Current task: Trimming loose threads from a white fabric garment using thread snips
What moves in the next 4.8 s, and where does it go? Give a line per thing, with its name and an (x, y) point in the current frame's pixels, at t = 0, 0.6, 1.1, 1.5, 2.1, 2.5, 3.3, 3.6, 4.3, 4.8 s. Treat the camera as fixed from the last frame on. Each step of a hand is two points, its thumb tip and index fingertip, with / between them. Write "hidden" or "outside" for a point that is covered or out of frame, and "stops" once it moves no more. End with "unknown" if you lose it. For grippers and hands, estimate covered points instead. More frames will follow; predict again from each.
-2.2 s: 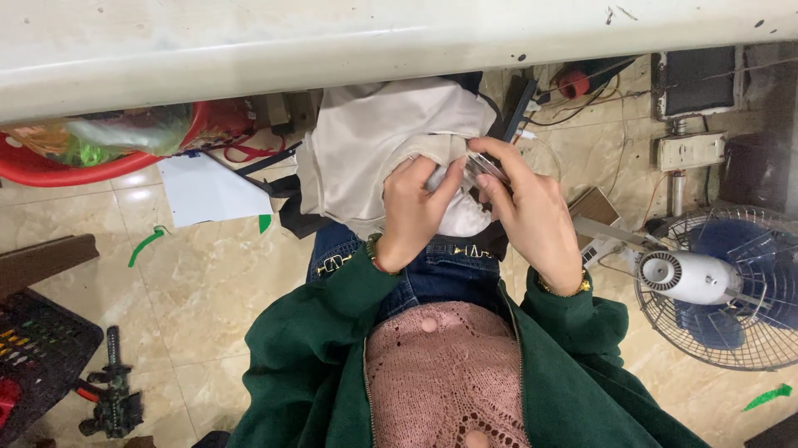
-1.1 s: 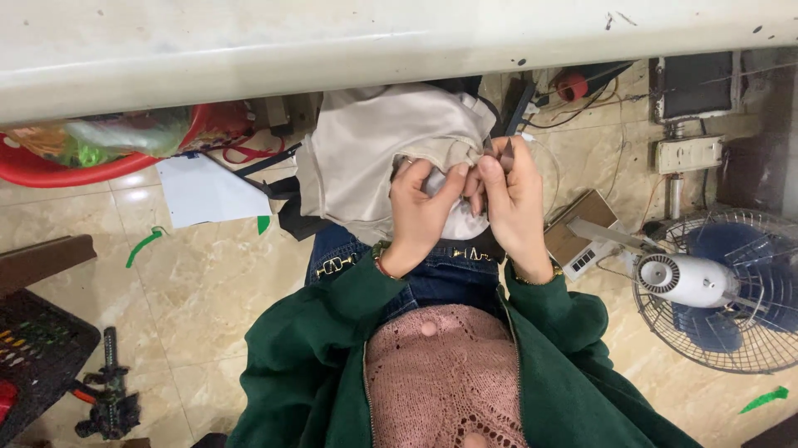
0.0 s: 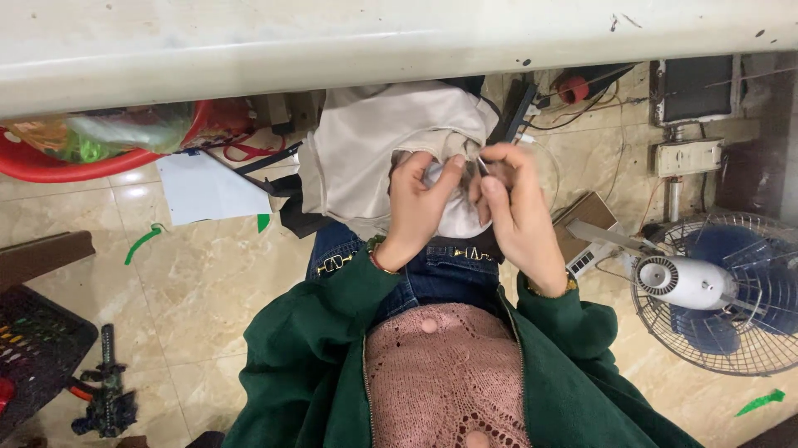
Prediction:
metal thread snips: (490, 171) (485, 171) (486, 171) (483, 170) (485, 168) (474, 172) hidden hidden hidden hidden
left hand: (458, 165)/(444, 187) (457, 167)/(446, 183) (462, 173)/(444, 195) (467, 168)/(447, 192) (456, 167)/(442, 185) (452, 170)/(445, 167) (454, 175)/(446, 176) (457, 174)/(447, 181) (461, 177)/(455, 176) (462, 178)/(455, 176)
right hand: (488, 178)/(484, 148) (484, 179)/(476, 150) (485, 180)/(477, 152) (482, 179)/(471, 160) (480, 171)/(471, 177) (479, 177)/(479, 166) (480, 172)/(488, 163) stops

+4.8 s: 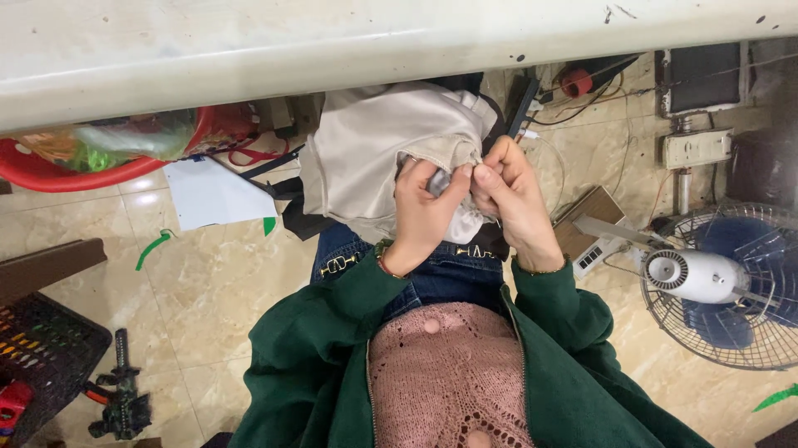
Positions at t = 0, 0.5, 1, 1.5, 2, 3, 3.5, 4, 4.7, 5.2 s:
metal thread snips: hidden hidden hidden (524, 153) hidden hidden hidden hidden hidden (504, 203)
left hand: (458, 176)/(451, 174) (466, 179)/(455, 193) (459, 177)/(456, 171) (462, 170)/(456, 166) (467, 183)/(461, 196) (458, 157)/(465, 157) (448, 152)/(458, 159) (442, 150)/(455, 160) (455, 166)/(439, 162) (449, 165)/(436, 155)
right hand: (480, 165)/(486, 166) (482, 166)/(488, 167) (511, 160)/(497, 161) (515, 165)/(510, 140) (497, 133)/(493, 139) (494, 157)/(490, 149) (497, 170)/(484, 150) (549, 139)/(538, 152) (488, 162)/(483, 150) (477, 186)/(481, 186)

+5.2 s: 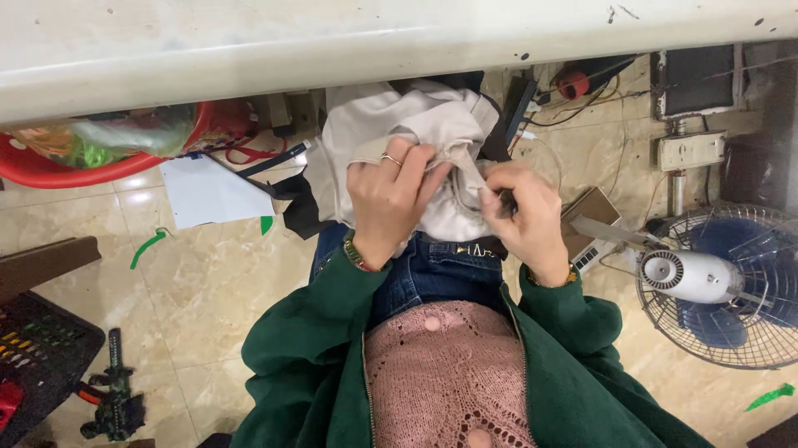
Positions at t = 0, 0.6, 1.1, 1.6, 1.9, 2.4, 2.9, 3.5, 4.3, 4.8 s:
metal thread snips: (505, 202) (501, 178) (498, 173) (502, 167) (505, 163) (510, 156) (477, 170) (472, 172) (494, 156) (495, 157)
left hand: (451, 163)/(438, 153) (460, 172)/(450, 161) (456, 174)/(455, 167) (470, 179)/(464, 176) (466, 164)/(460, 150) (452, 166)/(455, 155) (452, 163)/(447, 159) (448, 162)/(450, 156) (451, 162)/(452, 156) (473, 170)/(465, 158)
right hand: (479, 185)/(483, 185) (481, 165)/(480, 153) (459, 169)/(474, 161) (494, 144)/(483, 151) (485, 155)/(480, 154) (497, 164)/(499, 120) (467, 183)/(461, 142) (465, 182)/(462, 152) (476, 159)/(476, 158) (485, 152)/(487, 149)

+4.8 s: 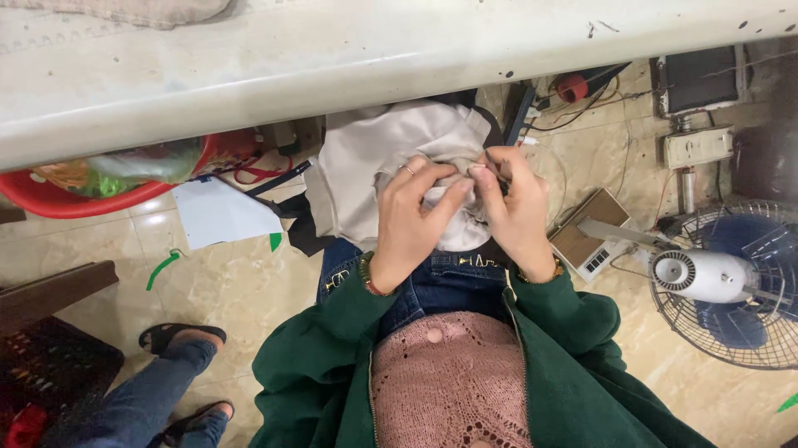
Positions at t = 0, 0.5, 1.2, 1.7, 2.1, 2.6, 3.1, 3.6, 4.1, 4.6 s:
metal thread snips: (490, 168) (470, 181) (469, 180) (476, 164) (508, 158) (548, 145) (560, 181) hidden hidden hidden
off-white fabric garment: (382, 151) (381, 146) (380, 150) (375, 153) (374, 146) (368, 135) (395, 148) (420, 143) (424, 163) (424, 163)
small beige fabric piece: hidden hidden hidden hidden (456, 202) (437, 194) (464, 213) (410, 228) (139, 167) outside
left hand: (467, 183)/(459, 172) (451, 179)/(451, 164) (446, 182)/(451, 167) (457, 194)/(461, 180) (427, 169)/(439, 156) (396, 154)/(399, 139) (460, 200)/(469, 188) (360, 184)/(390, 201) (60, 239)/(267, 166) outside
right hand: (480, 164)/(481, 161) (474, 191)/(465, 153) (466, 187)/(452, 160) (475, 171)/(466, 167) (488, 155)/(486, 154) (528, 139)/(520, 124) (514, 152)/(514, 154) (501, 156)/(531, 116) (573, 141)/(571, 162) (578, 124)/(564, 91)

